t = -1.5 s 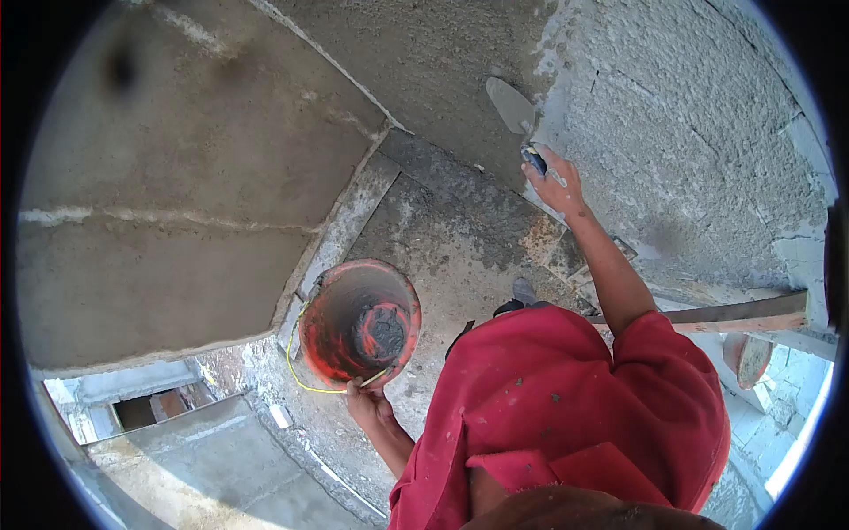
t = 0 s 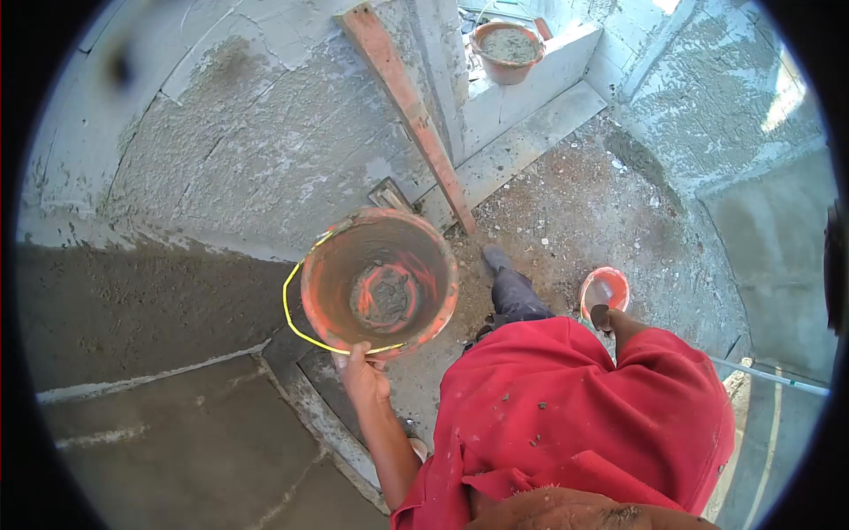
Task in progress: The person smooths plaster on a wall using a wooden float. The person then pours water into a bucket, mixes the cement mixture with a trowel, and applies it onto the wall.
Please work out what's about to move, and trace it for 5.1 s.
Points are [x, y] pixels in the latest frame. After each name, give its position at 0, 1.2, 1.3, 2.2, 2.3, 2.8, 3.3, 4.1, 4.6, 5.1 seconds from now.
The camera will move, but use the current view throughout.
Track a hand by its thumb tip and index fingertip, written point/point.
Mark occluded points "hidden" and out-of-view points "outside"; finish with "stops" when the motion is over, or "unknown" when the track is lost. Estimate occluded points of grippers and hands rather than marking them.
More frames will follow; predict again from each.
orange bucket with yellow handle: [379, 282] outside hidden hidden hidden hidden hidden hidden hidden hidden
metal trowel: [601, 318] [575, 163] [557, 158] [479, 395] [537, 403] hidden hidden [494, 416] [481, 406] [480, 388]
wooden float: [390, 199] [390, 199] [390, 199] [390, 199] [390, 199] [393, 212] [391, 262] [60, 218] [62, 210] [81, 238]
left hand: [366, 344]/[346, 327] [517, 138]/[500, 162] [522, 234]/[510, 265] [505, 387]/[510, 392] [555, 390]/[560, 393] [565, 323]/[573, 323] [526, 330]/[535, 331] [454, 402]/[464, 402] [458, 410]/[468, 409] [476, 394]/[486, 393]
right hand: [595, 324]/[601, 326] [586, 174]/[591, 177] [574, 167]/[574, 165] [436, 238]/[430, 232] [428, 226]/[425, 221] [407, 207]/[397, 214] [385, 262]/[389, 253] [72, 255]/[72, 249] [64, 245]/[69, 235] [81, 270]/[84, 257]

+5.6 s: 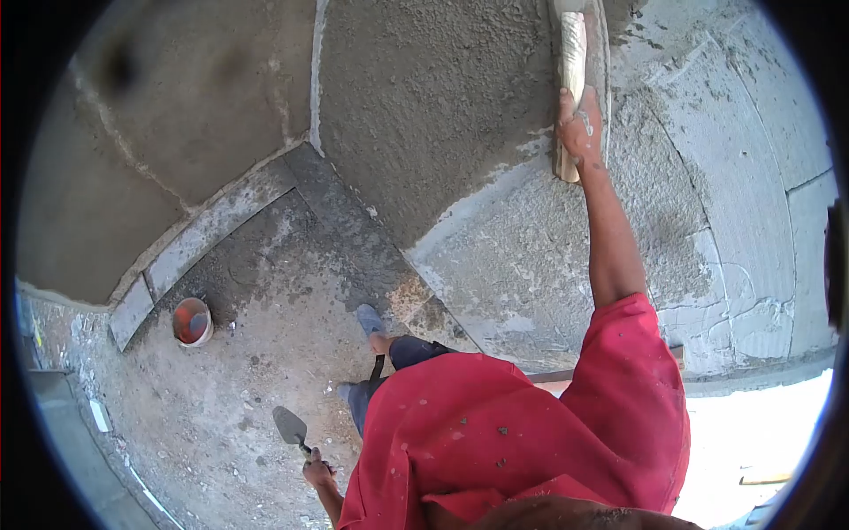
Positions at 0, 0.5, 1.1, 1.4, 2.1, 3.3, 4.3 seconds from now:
metal trowel: [295, 432] [299, 439] [280, 388] [277, 367] [263, 384] hidden hidden
wooden float: [578, 79] [579, 66] [616, 79] [531, 93] [538, 43] outside outside
left hand: [314, 447]/[318, 459] [320, 450]/[325, 462] [299, 409]/[300, 421] [291, 391]/[292, 400] [283, 403]/[292, 415] [359, 332]/[366, 337] [362, 345]/[371, 349]
right hand: [565, 88]/[577, 90] [571, 29]/[577, 41] [606, 75]/[597, 81] [517, 103]/[530, 105] [518, 49]/[529, 59] outside outside

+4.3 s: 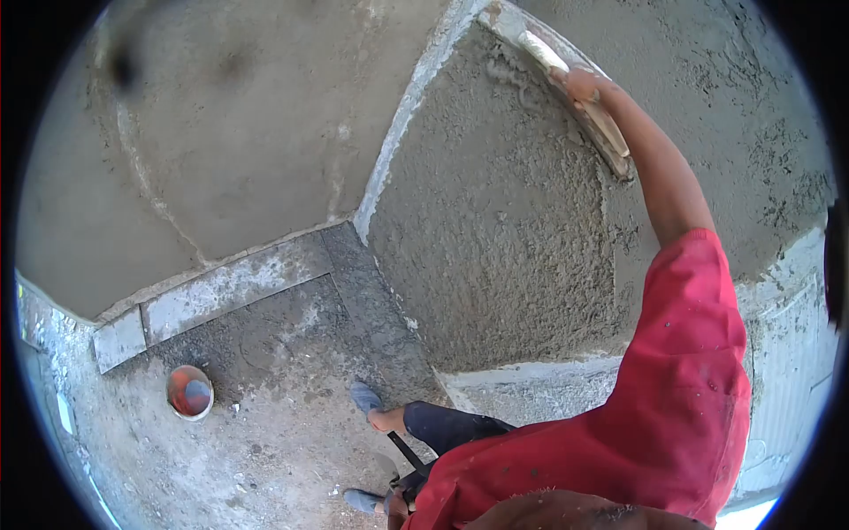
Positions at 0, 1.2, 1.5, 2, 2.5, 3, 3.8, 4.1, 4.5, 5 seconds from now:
wooden float: [561, 79] [713, 183] [684, 259] [583, 164] [501, 123] [513, 105] [485, 151] [467, 169] [691, 216] [590, 238]
left hand: [403, 485]/[409, 487] [388, 496]/[391, 496] [383, 503]/[384, 501] [396, 496]/[392, 493] [405, 500]/[396, 493] [394, 495]/[397, 494] [394, 496]/[403, 498] [396, 493]/[401, 497] [389, 504]/[392, 507] [388, 511]/[382, 508]
right hand: [547, 66]/[571, 86] [714, 178]/[703, 187] [663, 291]/[659, 288] [568, 170]/[580, 173] [480, 124]/[500, 124] [488, 106]/[505, 117] [468, 154]/[486, 155] [449, 167]/[463, 168] [688, 198]/[678, 209] [573, 274]/[584, 266]

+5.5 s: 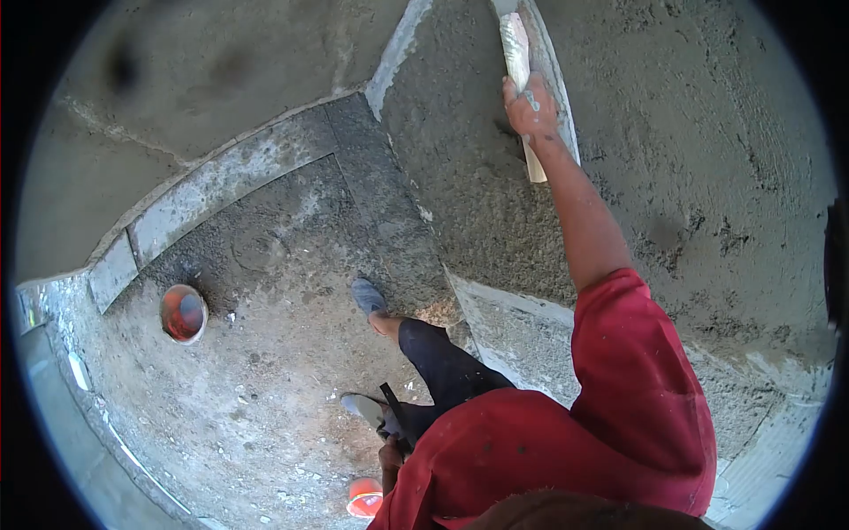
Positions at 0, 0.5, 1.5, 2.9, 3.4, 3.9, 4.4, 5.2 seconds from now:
metal trowel: [375, 417] [355, 414] [353, 454] [349, 404] [344, 401] [345, 405] [352, 405] [360, 401]
wooden float: [533, 77] [617, 108] [699, 194] [620, 281] [619, 255] [563, 161] [524, 68] [485, 90]
left hand: [395, 435]/[394, 433] [380, 437]/[376, 429] [373, 462]/[377, 473] [371, 423]/[365, 422] [367, 422]/[359, 426] [371, 421]/[365, 425] [378, 417]/[373, 419] [385, 412]/[380, 417]
right hand: [507, 81]/[528, 85] [596, 112]/[614, 111] [689, 204]/[696, 193] [592, 295]/[596, 289] [588, 280]/[597, 270] [546, 173]/[551, 171] [500, 82]/[515, 80] [490, 115]/[479, 99]

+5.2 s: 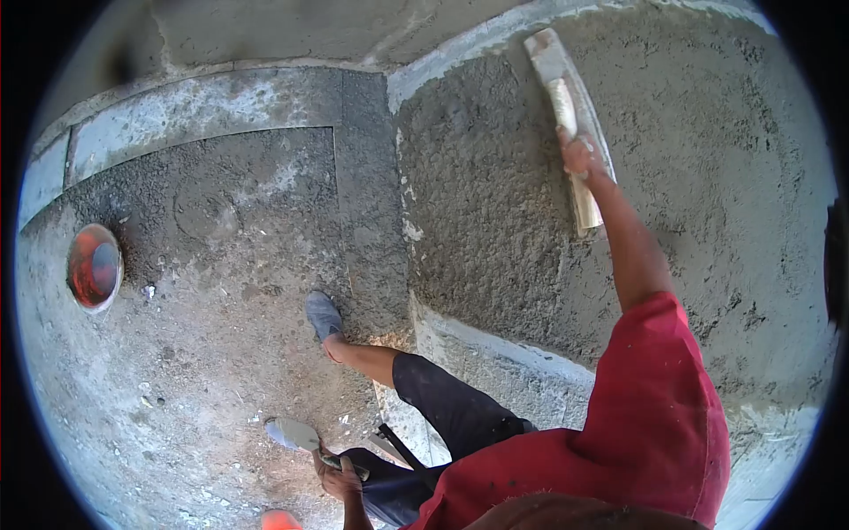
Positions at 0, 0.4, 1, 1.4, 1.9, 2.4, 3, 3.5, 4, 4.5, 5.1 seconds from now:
wooden float: [572, 126] [531, 135] [531, 113] [514, 121] [497, 134] [608, 282] [497, 199] [443, 148] [454, 139] [444, 145] [450, 210]
right hand: [566, 152]/[561, 131] [524, 156]/[527, 135] [512, 119]/[517, 110] [498, 122]/[498, 117] [476, 140]/[491, 131] [592, 317]/[594, 312] [480, 211]/[495, 214] [422, 148]/[438, 151] [439, 156]/[440, 140] [429, 153]/[432, 146] [435, 216]/[444, 218]

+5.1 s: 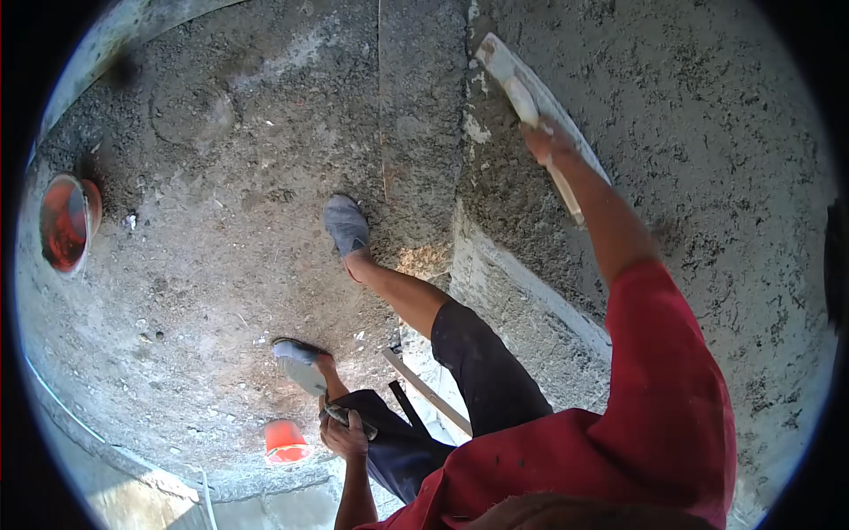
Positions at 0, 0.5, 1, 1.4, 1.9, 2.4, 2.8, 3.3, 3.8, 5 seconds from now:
metal trowel: [313, 384] [297, 391] [302, 388] [296, 386] [306, 383] [318, 379] [324, 380] [322, 382] [313, 387] [299, 413]
wooden float: [541, 122] [628, 190] [665, 293] [545, 186] [592, 115] [573, 75] [538, 108] [535, 153] [526, 212] [583, 257]
left hand: [354, 411]/[342, 412] [337, 421]/[323, 422] [338, 420]/[328, 424] [336, 420]/[327, 418] [345, 417]/[334, 418] [357, 411]/[346, 413] [363, 409]/[354, 413] [361, 413]/[349, 416] [352, 415]/[338, 416] [335, 445]/[327, 447]
right hand: [520, 125]/[528, 128] [604, 182]/[598, 185] [629, 330]/[640, 319] [518, 205]/[531, 206] [562, 131]/[569, 136] [545, 82]/[559, 85] [536, 115]/[528, 101] [533, 169]/[524, 150] [524, 212]/[528, 211] [564, 276]/[580, 263]

